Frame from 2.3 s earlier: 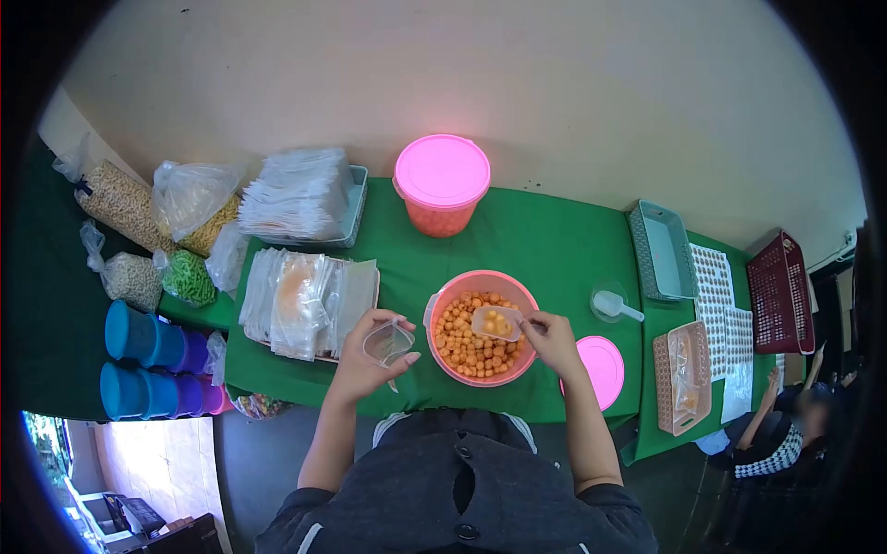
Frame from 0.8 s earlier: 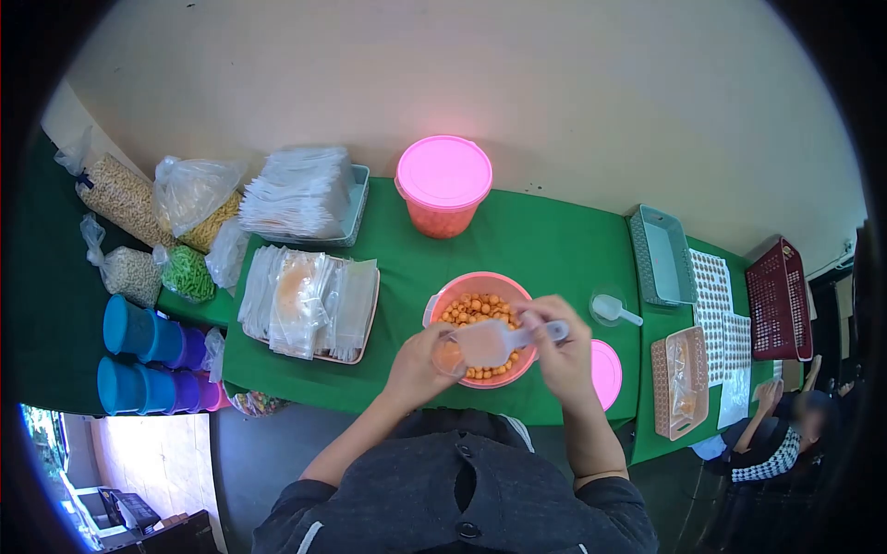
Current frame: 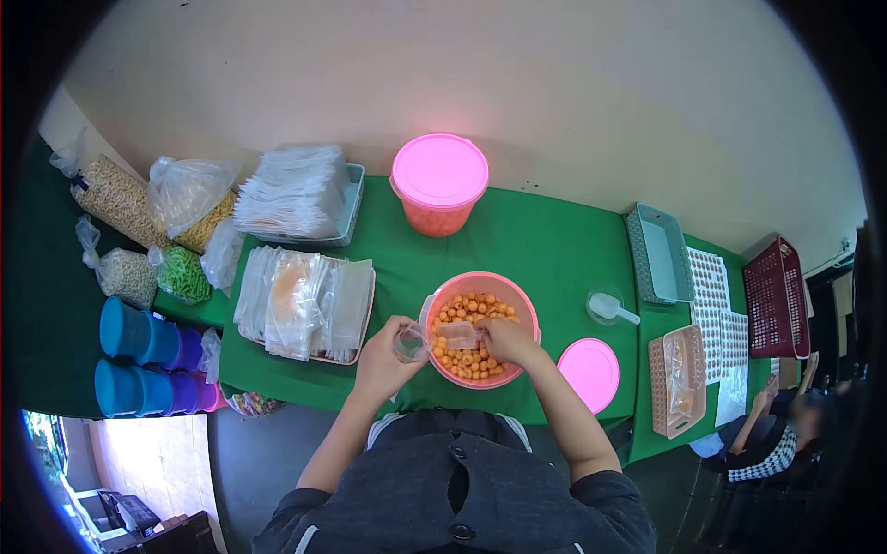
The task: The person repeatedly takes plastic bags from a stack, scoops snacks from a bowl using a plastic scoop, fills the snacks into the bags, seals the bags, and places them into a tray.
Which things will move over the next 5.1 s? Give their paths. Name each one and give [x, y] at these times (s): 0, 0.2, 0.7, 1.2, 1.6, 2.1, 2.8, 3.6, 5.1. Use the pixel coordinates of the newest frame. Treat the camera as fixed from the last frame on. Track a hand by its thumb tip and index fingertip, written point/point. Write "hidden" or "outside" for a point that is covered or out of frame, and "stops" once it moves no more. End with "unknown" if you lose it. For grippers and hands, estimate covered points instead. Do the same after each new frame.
clear plastic scoop: [464, 335] [467, 340] [466, 345] [461, 334] [471, 352] [472, 323] [459, 326] [450, 325] [456, 347]
right hand: [486, 336]/[481, 333] [487, 338]/[479, 336] [482, 342]/[477, 339] [476, 336]/[475, 333] [480, 346]/[486, 344] [481, 319]/[490, 320] [468, 319]/[483, 328] [449, 324]/[466, 327] [466, 342]/[473, 340]

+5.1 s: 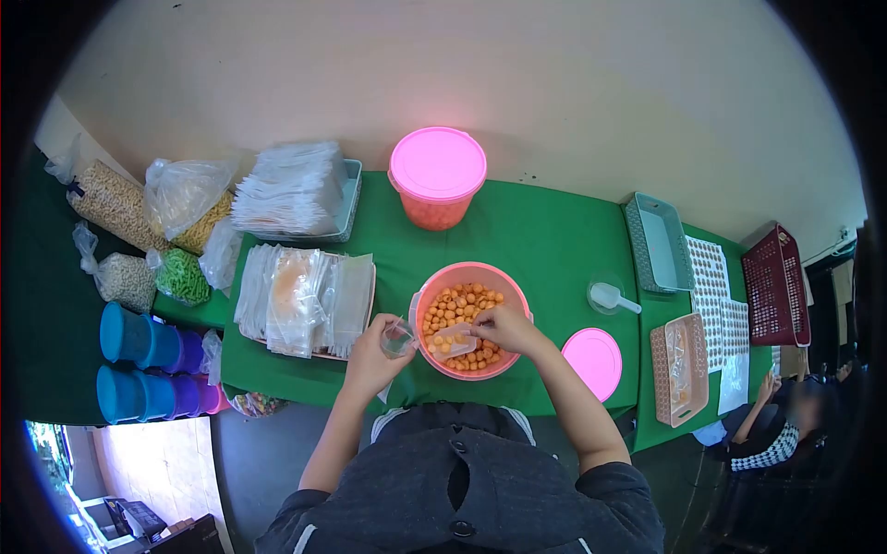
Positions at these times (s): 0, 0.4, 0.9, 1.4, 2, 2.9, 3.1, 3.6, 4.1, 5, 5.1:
clear plastic scoop: [459, 339] [464, 343] [478, 340] [499, 331] [478, 329] [447, 325] stops
clear zip bag: [396, 338] [396, 339] [430, 349] [429, 353] [435, 353] [437, 315] [455, 334] [466, 341] [669, 321] [680, 371] [680, 371]
clear zip bag: hidden hidden hidden hidden hidden hidden hidden hidden [290, 294] [379, 289] [413, 296]
left hand: [416, 347]/[399, 324] [416, 348]/[398, 325] [439, 364]/[425, 325] [449, 366]/[431, 326] [421, 336]/[422, 329] [407, 322]/[404, 301] [465, 369]/[443, 312] [437, 349]/[447, 334] [323, 334]/[311, 297] [391, 335]/[371, 332] [417, 344]/[399, 341]
right hand: [469, 334]/[476, 332] [476, 332]/[481, 329] [493, 331]/[499, 325] [511, 334]/[524, 325] [455, 336]/[448, 319] [479, 336]/[475, 311] [443, 361]/[446, 319] [459, 337]/[454, 328] [699, 334]/[692, 321] [519, 336]/[525, 286] [443, 367]/[453, 314]

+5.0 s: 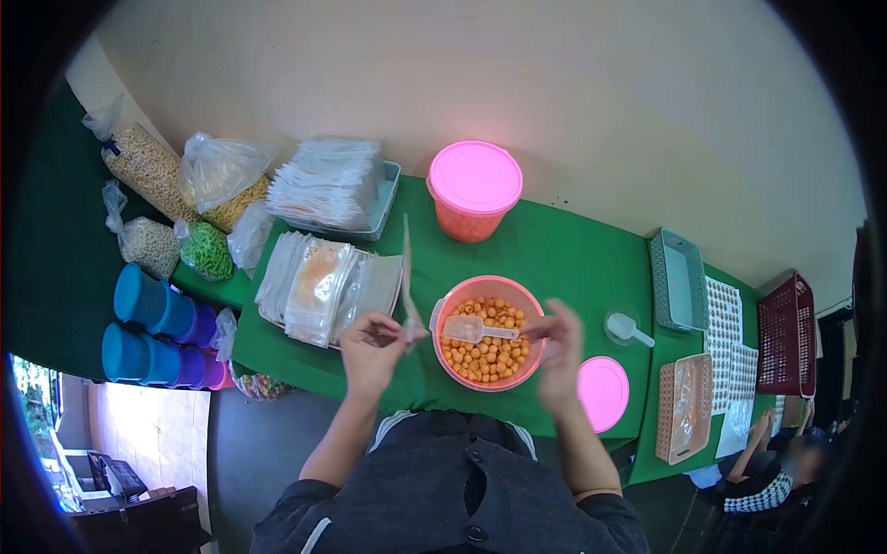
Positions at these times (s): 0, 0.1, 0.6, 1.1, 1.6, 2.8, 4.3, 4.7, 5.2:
clear zip bag: [409, 288] [441, 299] [443, 321] [462, 307] [465, 305] [442, 341] [374, 351] [383, 349] [384, 345]
left hand: [415, 334]/[396, 329] [438, 346]/[422, 341] [465, 376]/[461, 366] [471, 363]/[471, 353] [468, 362]/[472, 334] [450, 339]/[427, 312] [390, 366]/[367, 329] [412, 352]/[378, 324] [412, 351]/[382, 321]
right hand: [539, 349]/[550, 302] [463, 370]/[480, 321] [467, 374]/[464, 347] [476, 354]/[491, 330] [497, 348]/[488, 335] [494, 329]/[474, 331] [499, 337]/[497, 325] [485, 333]/[493, 334] [484, 335]/[493, 336]

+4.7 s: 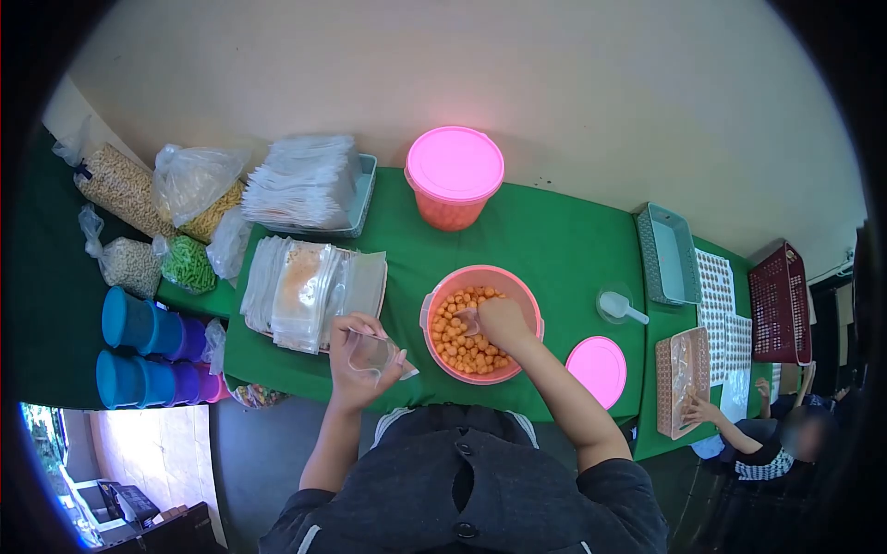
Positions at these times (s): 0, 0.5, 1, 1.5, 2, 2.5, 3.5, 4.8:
clear plastic scoop: [470, 321] [467, 327] [494, 320] [493, 344] [489, 324] [466, 333] [494, 347] [457, 335]
clear zip bag: [374, 356] [375, 352] [394, 341] [445, 353] [435, 350] [402, 339] [450, 356] [408, 335]
left hand: [404, 356]/[366, 331] [405, 355]/[370, 327] [420, 350]/[397, 319] [464, 368]/[454, 331] [449, 361]/[436, 327] [419, 349]/[399, 318] [463, 374]/[457, 331] [430, 342]/[410, 315]
right hand: [476, 324]/[485, 324] [476, 327]/[485, 326] [510, 320]/[514, 321] [505, 343]/[529, 347] [495, 320]/[510, 321] [472, 330]/[482, 329] [509, 346]/[524, 341] [466, 329]/[470, 324]

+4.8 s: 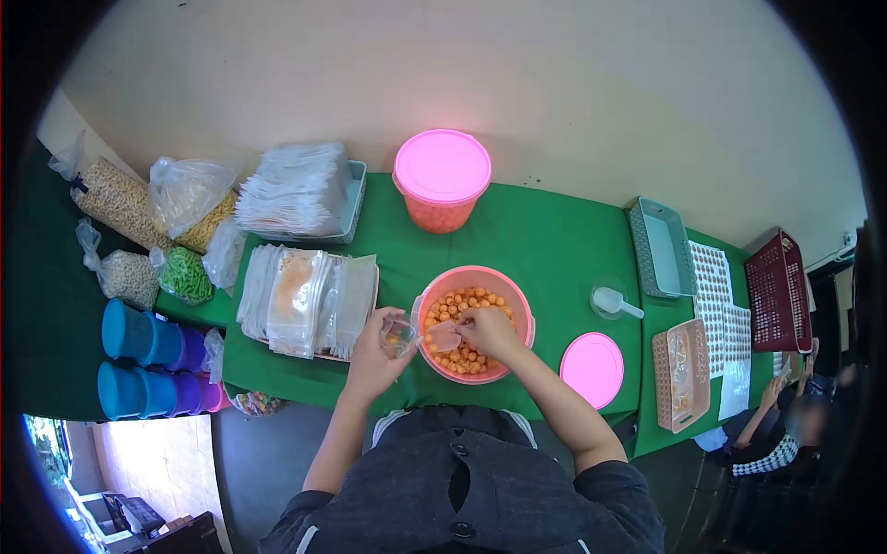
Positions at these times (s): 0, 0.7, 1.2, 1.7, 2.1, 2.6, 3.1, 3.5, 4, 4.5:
clear plastic scoop: [448, 335] [477, 321] [489, 309] [468, 320] stops
clear zip bag: [398, 337] [432, 341] [417, 333] [428, 336] [441, 343] [465, 330] [486, 343] [677, 333] [679, 362] [685, 374]
clear zip bag: hidden hidden hidden hidden hidden hidden hidden [291, 286] [291, 296] [428, 294]
left hand: [419, 343]/[399, 316] [448, 355]/[432, 323] [436, 341]/[413, 305] [422, 327]/[421, 308] [434, 335]/[433, 322] [413, 318]/[423, 302] [467, 362]/[480, 341] [313, 328]/[303, 295] [294, 335]/[295, 324] [384, 316]/[347, 274]
right hand: [458, 330]/[462, 325] [498, 320]/[506, 318] [506, 310]/[507, 310] [469, 330]/[471, 297] [449, 333]/[442, 323] [479, 328]/[471, 307] [482, 343]/[481, 339] [692, 344]/[701, 337] [690, 380]/[694, 389] [608, 311]/[636, 289]

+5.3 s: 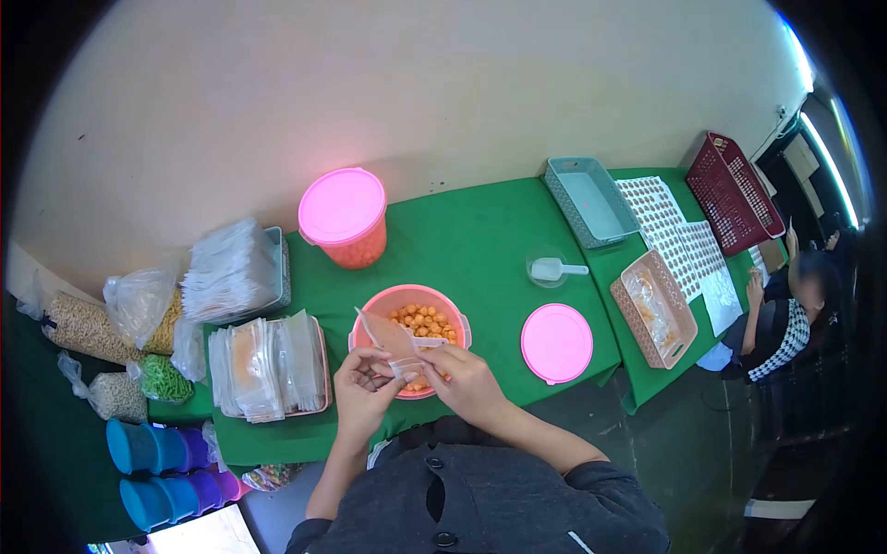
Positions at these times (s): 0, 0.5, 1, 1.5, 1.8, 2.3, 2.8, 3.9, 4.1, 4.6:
clear plastic scoop: [423, 342] [423, 342] [423, 342] [423, 342] [423, 342] [401, 341] [404, 358] [408, 350] [412, 358] [444, 297]
clear zip bag: [394, 346] [418, 373] [416, 382] [371, 366] [347, 382] [319, 378] [346, 374] [376, 368] [390, 374] [332, 353]
left hand: [413, 378]/[388, 358] [436, 384]/[414, 346] [434, 390]/[422, 361] [364, 366]/[333, 337] [329, 378]/[305, 342] [345, 381]/[303, 358] [366, 377]/[340, 350] [391, 374]/[368, 337] [414, 383]/[388, 347] [357, 352]/[329, 337]
right hand: [425, 373]/[420, 353] [434, 370]/[432, 358] [414, 389]/[421, 350] [417, 359]/[406, 347] [398, 374]/[391, 379] [403, 352]/[404, 349] [415, 368]/[411, 350] [416, 352]/[421, 345] [394, 369]/[398, 362] [455, 293]/[456, 294]

